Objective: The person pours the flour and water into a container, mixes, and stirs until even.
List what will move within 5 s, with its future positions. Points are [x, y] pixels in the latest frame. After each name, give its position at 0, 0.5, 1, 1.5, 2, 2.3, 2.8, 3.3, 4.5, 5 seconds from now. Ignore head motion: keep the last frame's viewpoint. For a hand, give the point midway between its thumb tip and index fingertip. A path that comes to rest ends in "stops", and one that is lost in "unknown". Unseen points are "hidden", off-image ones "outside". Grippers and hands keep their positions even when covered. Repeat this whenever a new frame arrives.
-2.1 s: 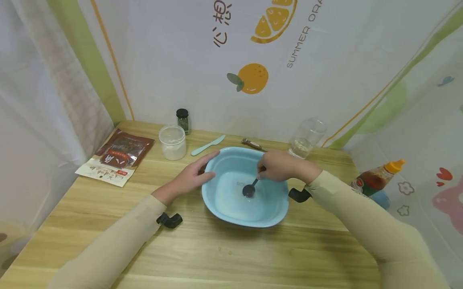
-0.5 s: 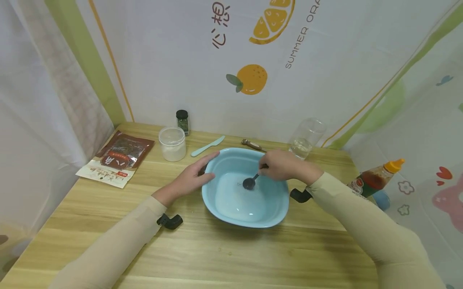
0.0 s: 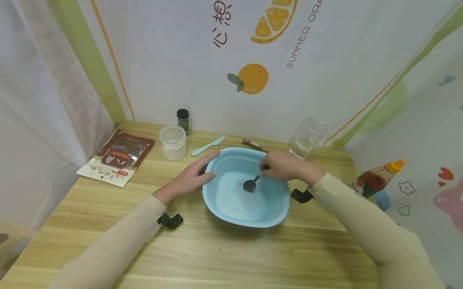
small dark spoon: [254, 181] [251, 175] [245, 191] [241, 187] [237, 197] [242, 179] [237, 177] [230, 189] [239, 182] [247, 176]
right hand: [262, 176] [258, 173] [254, 183] [251, 180] [245, 187] [249, 176] [245, 174] [239, 182] [248, 176] [255, 172]

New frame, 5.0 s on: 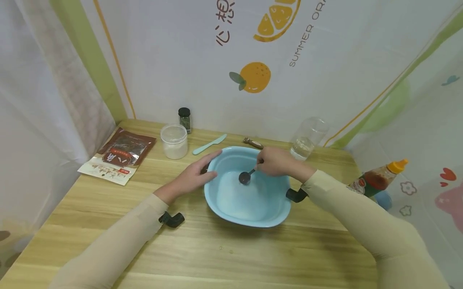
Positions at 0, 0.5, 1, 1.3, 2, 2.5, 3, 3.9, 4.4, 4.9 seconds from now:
small dark spoon: [249, 175] [255, 177] [258, 180] [251, 178] [253, 185] [261, 190] [266, 188] [254, 186] [248, 179] [250, 175]
right hand: [256, 172] [263, 174] [265, 175] [260, 175] [260, 177] [266, 180] [270, 180] [262, 182] [257, 176] [258, 171]

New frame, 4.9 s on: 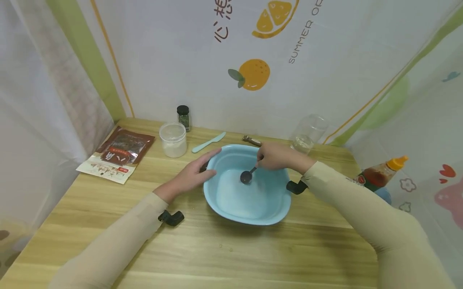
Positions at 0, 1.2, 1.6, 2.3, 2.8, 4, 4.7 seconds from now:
small dark spoon: [250, 173] [250, 181] [249, 190] [242, 180] [238, 174] [253, 198] [237, 172]
right hand: [257, 169] [259, 176] [258, 182] unknown

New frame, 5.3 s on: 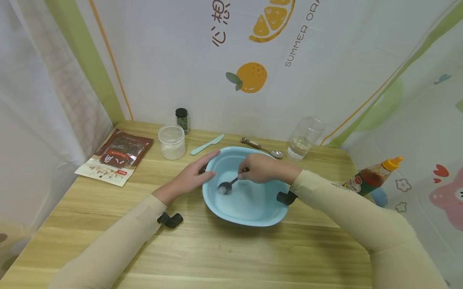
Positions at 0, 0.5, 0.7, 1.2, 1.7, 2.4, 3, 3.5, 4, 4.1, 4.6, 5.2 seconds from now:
small dark spoon: [230, 185] [262, 201] [265, 193] [255, 198] [249, 175] [255, 175] [253, 185] [249, 196] [250, 195] [250, 194] [254, 189] [255, 185]
right hand: [240, 179] [266, 189] [271, 182] [258, 186] [258, 171] [264, 170] [258, 177] [256, 185] unknown

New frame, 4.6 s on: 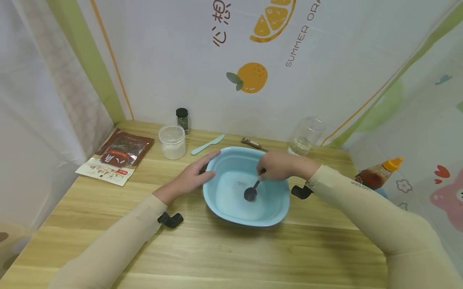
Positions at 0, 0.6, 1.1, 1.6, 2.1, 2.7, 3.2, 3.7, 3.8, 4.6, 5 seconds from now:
small dark spoon: [254, 189] [256, 185] [248, 176] [237, 183] [245, 201] [254, 173] [239, 199] [254, 182] [245, 189] [251, 182] [241, 178]
right hand: [259, 179] [262, 176] [254, 172] [246, 177] [251, 189] [264, 164] [246, 188] [260, 173] [253, 178] [256, 176] [249, 175]

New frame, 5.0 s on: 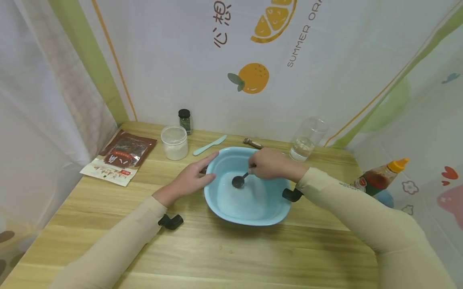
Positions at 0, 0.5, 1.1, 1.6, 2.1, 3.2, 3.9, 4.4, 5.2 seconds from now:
small dark spoon: [242, 178] [234, 200] [244, 170] [260, 198] [252, 185] [234, 173] [246, 179] [242, 173] [248, 191]
right hand: [250, 175] [242, 191] [256, 166] [265, 188] [257, 180] [242, 170] [253, 175] [250, 171] [254, 181]

